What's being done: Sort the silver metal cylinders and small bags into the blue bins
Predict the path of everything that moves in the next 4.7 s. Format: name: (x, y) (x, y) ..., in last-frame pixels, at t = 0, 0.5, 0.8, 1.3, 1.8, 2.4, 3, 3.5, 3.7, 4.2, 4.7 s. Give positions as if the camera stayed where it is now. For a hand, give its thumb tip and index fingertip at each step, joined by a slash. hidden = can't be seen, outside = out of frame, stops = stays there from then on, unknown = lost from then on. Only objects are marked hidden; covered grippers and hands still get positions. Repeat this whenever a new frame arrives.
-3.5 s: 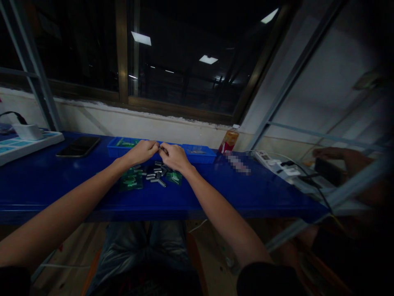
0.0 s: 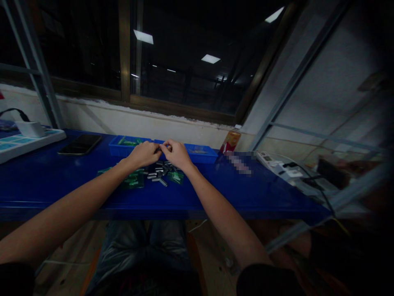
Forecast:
silver metal cylinder: (161, 146) (161, 147) (162, 147) (161, 147) (164, 144) (165, 142) (164, 142) (175, 142) (181, 143) hidden hidden
silver metal cylinder: hidden hidden hidden hidden hidden hidden hidden hidden hidden (156, 159) (165, 142)
left hand: (161, 150)/(158, 153) (160, 151)/(157, 156) (160, 151)/(157, 156) (163, 152)/(160, 160) (165, 146)/(163, 147) (164, 144)/(161, 148) (162, 142)/(160, 145) (159, 144)/(157, 151) (156, 160)/(161, 160) (158, 163)/(156, 162) (164, 146)/(163, 141)
right hand: (161, 146)/(162, 147) (162, 149)/(160, 147) (162, 149)/(161, 148) (162, 148)/(159, 148) (166, 141)/(167, 148) (166, 143)/(165, 149) (165, 142)/(164, 147) (169, 141)/(170, 144) (175, 142)/(177, 143) (175, 144)/(176, 146) (167, 144)/(164, 143)

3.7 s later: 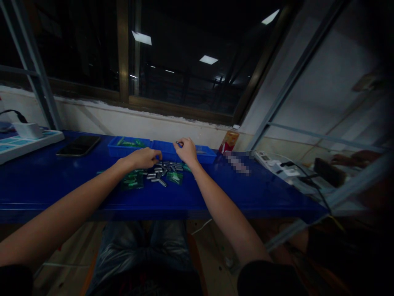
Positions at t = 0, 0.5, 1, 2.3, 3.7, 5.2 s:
silver metal cylinder: hidden (155, 160) (164, 143) (161, 142) (163, 142) (162, 145)
left hand: (155, 160)/(160, 161) (157, 163)/(155, 162) (163, 146)/(161, 142) (159, 137)/(161, 142) (162, 144)/(159, 149) (161, 147)/(157, 157)
right hand: (174, 143)/(176, 144) (174, 144)/(175, 147) (166, 144)/(163, 144) (164, 143)/(163, 152) (164, 143)/(163, 146) (164, 142)/(165, 153)

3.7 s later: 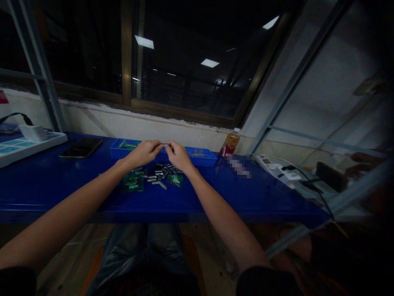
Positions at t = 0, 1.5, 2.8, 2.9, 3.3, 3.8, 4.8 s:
left hand: (162, 147)/(160, 152) (162, 150)/(157, 160) (162, 151)/(161, 151) (162, 150)/(160, 152) (162, 147)/(160, 152) (162, 147)/(163, 146) (161, 144)/(161, 147)
right hand: (165, 146)/(164, 149) (165, 146)/(166, 156) (166, 150)/(164, 158) (167, 149)/(164, 157) (164, 148)/(162, 149) (163, 146)/(163, 154) (163, 147)/(164, 143)

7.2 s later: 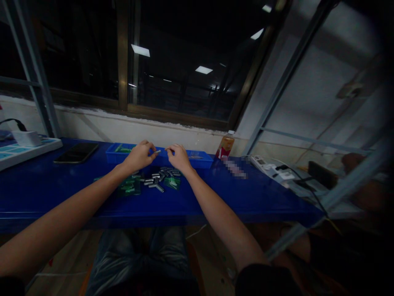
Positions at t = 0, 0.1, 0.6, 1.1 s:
right hand: (169, 150)/(164, 151) (166, 151)/(161, 151) (164, 153)/(157, 152) (161, 152)/(159, 143)

